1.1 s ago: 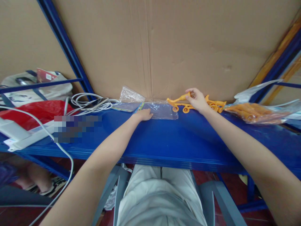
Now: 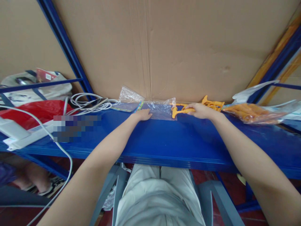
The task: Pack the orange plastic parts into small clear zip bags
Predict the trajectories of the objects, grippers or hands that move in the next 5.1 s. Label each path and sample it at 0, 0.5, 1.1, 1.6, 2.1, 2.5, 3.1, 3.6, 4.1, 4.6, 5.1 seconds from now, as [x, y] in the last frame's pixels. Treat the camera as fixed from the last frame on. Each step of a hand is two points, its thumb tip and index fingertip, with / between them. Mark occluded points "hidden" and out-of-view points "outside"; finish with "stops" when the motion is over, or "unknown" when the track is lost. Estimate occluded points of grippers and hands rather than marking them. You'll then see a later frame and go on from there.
small clear zip bag: [158, 110] [157, 111] [150, 111] [150, 110] [149, 110] [152, 112] [156, 114] [177, 115] [173, 116] [169, 116] [150, 109]
orange plastic part: [182, 112] [179, 114] [176, 114] [174, 115] [173, 115] [170, 116] [162, 117] [167, 113] [161, 113] [159, 117] [144, 112]
left hand: [151, 114]/[149, 113] [151, 114]/[150, 112] [165, 121]/[160, 121] [165, 117]/[164, 116] [161, 116]/[160, 117] [166, 115]/[168, 116] [145, 106]/[142, 105] [156, 112]/[159, 106] [156, 105]/[155, 103] [155, 110]/[157, 106] [136, 104]/[136, 101]
right hand: [188, 113]/[183, 111] [184, 116]/[179, 115] [180, 116]/[176, 116] [176, 116]/[172, 115] [177, 117]/[174, 116] [168, 119]/[165, 119] [166, 120]/[166, 121] [170, 116]/[169, 115] [169, 119]/[164, 113] [168, 122]/[163, 115] [180, 106]/[178, 102]

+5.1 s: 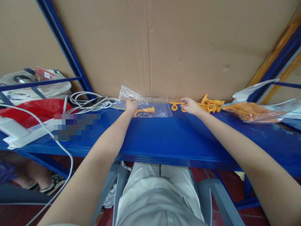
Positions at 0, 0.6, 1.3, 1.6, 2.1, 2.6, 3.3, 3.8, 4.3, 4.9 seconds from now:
small clear zip bag: [150, 108] [148, 108] [155, 112] [155, 112] [156, 112] [159, 114] [162, 115] [166, 115] stops
orange plastic part: [144, 110] [142, 110] [147, 112] [148, 113] [148, 112] [150, 114] [153, 115] [157, 118] stops
orange plastic part: hidden hidden [184, 97] [182, 109] [182, 109] [171, 112] [170, 112] [165, 111] stops
left hand: [136, 103]/[136, 99] [132, 106]/[134, 101] [140, 106]/[142, 102] [141, 107]/[143, 103] [142, 107]/[144, 102] [146, 106]/[148, 103] [150, 107]/[152, 103] [153, 104]/[154, 101] [158, 107]/[161, 109] [159, 108]/[160, 109]
right hand: [180, 105]/[178, 101] [170, 108]/[169, 108] [190, 101]/[187, 96] [187, 111]/[181, 108] [189, 108]/[184, 107] [178, 114]/[174, 112] [176, 115]/[174, 113] [171, 114]/[169, 112] [169, 113]/[171, 112] [165, 118]/[163, 116]

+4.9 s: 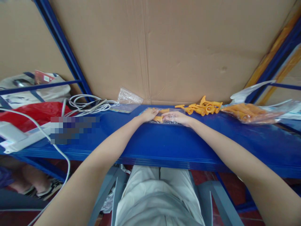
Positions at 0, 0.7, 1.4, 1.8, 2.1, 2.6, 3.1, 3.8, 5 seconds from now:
small clear zip bag: [165, 117] [158, 113] [157, 113] [157, 113] [160, 119] [160, 117] [161, 117] stops
orange plastic part: [157, 119] [151, 116] [151, 116] [152, 116] [149, 119] [151, 120] [153, 121] [154, 120] [156, 120]
orange plastic part: [163, 111] [156, 110] [156, 109] [156, 109] [158, 113] [157, 114] [157, 116] [157, 115] hidden
orange plastic part: [183, 107] [183, 108] [182, 116] [183, 116] [175, 113] [171, 112] [164, 113] stops
left hand: [158, 110]/[159, 111] [151, 109]/[152, 109] [151, 109]/[151, 109] [151, 110]/[152, 110] [153, 109]/[155, 112] [151, 107]/[151, 107] [154, 107]/[156, 108] [154, 107]/[154, 106] [154, 110]/[156, 107]
right hand: [164, 120]/[162, 118] [185, 107]/[182, 111] [178, 116]/[179, 114] [189, 120]/[191, 121] [182, 114]/[181, 115] [178, 115]/[178, 115] [172, 115]/[170, 110] [171, 108]/[173, 112] [167, 107]/[170, 116]

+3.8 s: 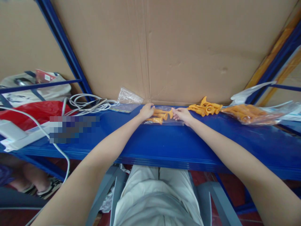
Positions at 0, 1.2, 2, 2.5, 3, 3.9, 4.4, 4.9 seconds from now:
small clear zip bag: [163, 116] [163, 116] [161, 116] [160, 117] [158, 116] [156, 114] stops
left hand: [154, 107]/[155, 106] [154, 110]/[156, 107] [155, 111]/[158, 106] [155, 111]/[158, 107] [157, 111]/[158, 112] [154, 111]/[155, 112] [153, 109]/[154, 110] [153, 109]/[153, 107]
right hand: [171, 109]/[173, 113] [167, 107]/[170, 116] [163, 114]/[165, 117] [160, 115]/[161, 117] [161, 118]/[159, 116] [185, 107]/[183, 103] [184, 112]/[182, 109] [190, 112]/[188, 108]

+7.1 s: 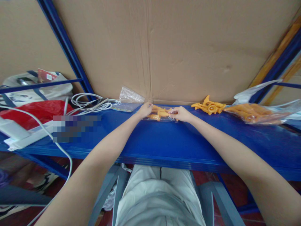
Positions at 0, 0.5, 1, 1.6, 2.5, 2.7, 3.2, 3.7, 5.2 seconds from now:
orange plastic part: hidden hidden hidden hidden hidden [200, 106] [199, 106] [196, 108] [170, 111]
left hand: [152, 105]/[153, 107] [150, 105]/[148, 105] [149, 106]/[147, 106] [151, 106]/[150, 107] [157, 109]/[159, 107] [157, 110]/[161, 109] [154, 108]/[157, 107] stops
right hand: [168, 116]/[167, 116] [172, 114]/[171, 112] [170, 116]/[171, 111] [170, 112]/[169, 115] [167, 116]/[171, 119] [168, 115]/[170, 119] [199, 105]/[199, 101] [196, 109]/[196, 106] [175, 109]/[176, 106]

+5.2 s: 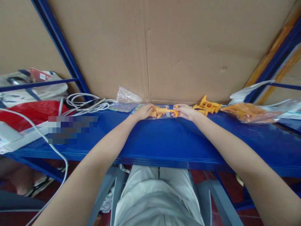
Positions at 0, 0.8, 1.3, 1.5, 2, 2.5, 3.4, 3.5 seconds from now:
orange plastic part: [168, 111] [167, 112] [166, 113] [165, 115] [160, 113] stops
left hand: [151, 108]/[154, 106] [155, 106]/[158, 106] [158, 105]/[160, 106] [160, 106]/[162, 107] [149, 104]/[146, 104] [150, 103]/[147, 115] [153, 108]/[149, 112] [153, 108]/[150, 111]
right hand: [173, 109]/[173, 106] [171, 111]/[171, 108] [169, 111]/[169, 110] [167, 112]/[167, 113] [165, 114]/[165, 112] unknown

